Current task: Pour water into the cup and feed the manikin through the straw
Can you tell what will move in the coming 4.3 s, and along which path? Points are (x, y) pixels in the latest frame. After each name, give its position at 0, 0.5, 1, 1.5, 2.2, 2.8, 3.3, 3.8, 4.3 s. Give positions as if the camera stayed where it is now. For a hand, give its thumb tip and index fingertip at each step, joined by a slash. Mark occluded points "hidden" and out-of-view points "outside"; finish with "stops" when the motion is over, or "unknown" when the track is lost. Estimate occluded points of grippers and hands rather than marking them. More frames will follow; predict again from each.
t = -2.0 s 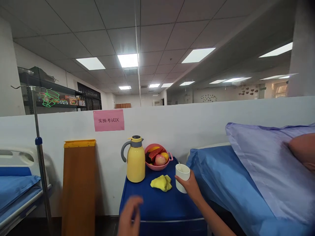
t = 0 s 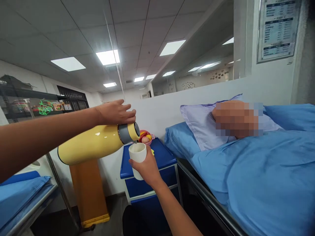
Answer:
white cup with straw: (138, 161) (137, 165) (140, 173) (147, 175) (150, 176) (148, 174) (150, 174) (151, 172) (174, 172)
yellow thermos jug: (96, 143) (100, 142) (112, 145) (123, 147) (126, 147) (123, 148) (123, 148) (126, 145) (136, 135)
left hand: (127, 114)/(131, 118) (132, 121)/(131, 124) (143, 131)/(142, 134) (151, 137)/(152, 139) (152, 139)/(153, 141) (152, 135)/(153, 138) (151, 133)/(152, 136) (147, 128)/(150, 131) (124, 122)/(130, 117)
right hand: (132, 160)/(139, 147) (131, 167)/(137, 153) (133, 170)/(139, 156) (140, 171)/(145, 159) (143, 170)/(148, 160) (142, 169)/(147, 159) (142, 169)/(148, 158) (145, 168)/(151, 157) (168, 161)/(173, 159)

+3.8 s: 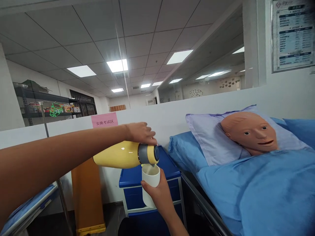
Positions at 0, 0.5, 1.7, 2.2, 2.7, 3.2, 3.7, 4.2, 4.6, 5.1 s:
white cup with straw: (151, 184) (176, 183) (185, 180) outside outside (306, 160) (309, 162) (306, 163) stops
yellow thermos jug: (124, 155) (139, 140) (136, 145) (140, 146) hidden hidden hidden hidden hidden hidden
yellow cloth: (152, 161) (152, 161) (152, 161) (165, 159) (176, 158) (234, 159) (243, 165) (239, 161) stops
left hand: (148, 137)/(152, 140) (127, 128)/(133, 123) (122, 141)/(122, 135) unknown
right hand: (144, 181)/(151, 168) (170, 174)/(176, 171) (180, 175)/(185, 173) outside unknown

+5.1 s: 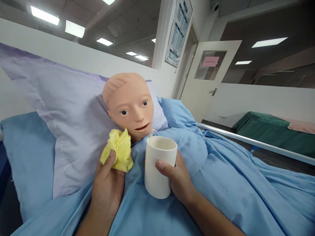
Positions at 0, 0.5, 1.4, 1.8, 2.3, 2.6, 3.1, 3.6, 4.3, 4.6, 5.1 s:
white cup with straw: (160, 167) (158, 163) (155, 162) (155, 161) (155, 163) (155, 163) (156, 165) (155, 165) (163, 167) (172, 162) (171, 163)
yellow cloth: (118, 150) (121, 151) (122, 149) (122, 149) (123, 149) (121, 150) (122, 151) (122, 151) (118, 131) (136, 120) (140, 130)
left hand: (115, 148)/(114, 138) (114, 149)/(116, 137) (115, 150)/(114, 138) (115, 149)/(115, 138) (115, 150)/(115, 139) (115, 151)/(115, 138) (115, 151)/(116, 139) (115, 151)/(115, 139) (135, 145)/(118, 126) (157, 141)/(167, 129) (153, 147)/(165, 133)
right hand: (153, 161)/(153, 145) (155, 151)/(151, 140) (156, 149)/(147, 142) (157, 148)/(147, 141) (156, 150)/(147, 143) (157, 153)/(147, 142) (156, 156)/(145, 145) (156, 155)/(145, 143) (162, 160)/(159, 143) (175, 150)/(171, 139) (172, 150)/(169, 139)

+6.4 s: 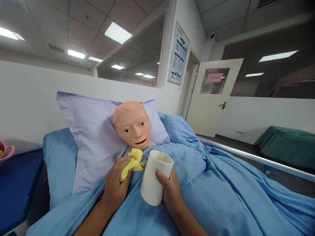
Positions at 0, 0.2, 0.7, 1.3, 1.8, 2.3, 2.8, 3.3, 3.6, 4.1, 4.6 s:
white cup with straw: (156, 178) (151, 182) (149, 182) (147, 178) (149, 175) (148, 178) (146, 179) (148, 178) (148, 178) (147, 179) (155, 175)
yellow cloth: (132, 163) (127, 176) (123, 192) (121, 195) (122, 195) (122, 195) (122, 195) (122, 195) (121, 195) (123, 196) (121, 205)
left hand: (129, 171)/(132, 161) (123, 165)/(123, 168) (128, 167)/(125, 179) (129, 168)/(133, 172) (127, 166)/(129, 176) (126, 166)/(128, 177) (126, 166)/(128, 175) (126, 166)/(128, 176) (126, 166)/(127, 176) (126, 167)/(127, 177) (121, 206)/(119, 191)
right hand: (155, 170)/(153, 159) (147, 178)/(148, 162) (143, 178)/(145, 162) (145, 167)/(144, 160) (147, 158)/(145, 160) (145, 165)/(143, 160) (142, 170)/(142, 162) (145, 167)/(145, 160) (146, 167)/(145, 160) (143, 168)/(144, 162) (156, 164)/(156, 158)

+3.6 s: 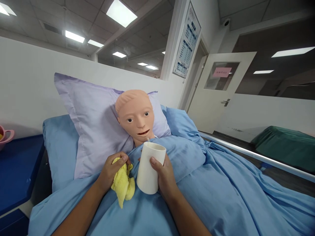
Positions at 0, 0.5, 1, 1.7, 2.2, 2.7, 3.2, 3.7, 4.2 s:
white cup with straw: (150, 168) (149, 168) (156, 165) (158, 165) (158, 165) (156, 165) stops
yellow cloth: (123, 182) (124, 183) (123, 191) (141, 138) (142, 132) (144, 129) (141, 130) (140, 139) (141, 136)
left hand: (128, 155)/(129, 165) (127, 156)/(128, 165) (122, 192)/(120, 179) (146, 144)/(153, 140) (148, 140)/(157, 136) (148, 138)/(161, 130) (143, 140)/(159, 130) (142, 147)/(155, 138) (144, 151)/(152, 143)
right hand: (149, 157)/(147, 150) (146, 158)/(146, 152) (159, 154)/(158, 149) (159, 154)/(161, 147) (158, 154)/(160, 147) (156, 153)/(159, 147) stops

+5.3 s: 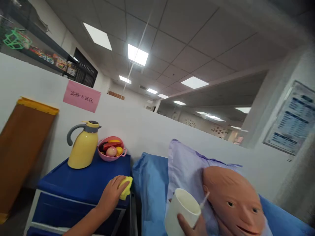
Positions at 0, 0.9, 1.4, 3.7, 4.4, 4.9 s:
white cup with straw: (182, 213) (121, 168) (122, 165) stops
yellow cloth: (125, 187) (103, 169) (105, 166) (99, 168) stops
left hand: (119, 187)/(128, 182) (97, 170)/(106, 168) (98, 168)/(106, 167) unknown
right hand: (168, 204)/(174, 195) (117, 163)/(128, 163) (118, 162)/(129, 162) unknown

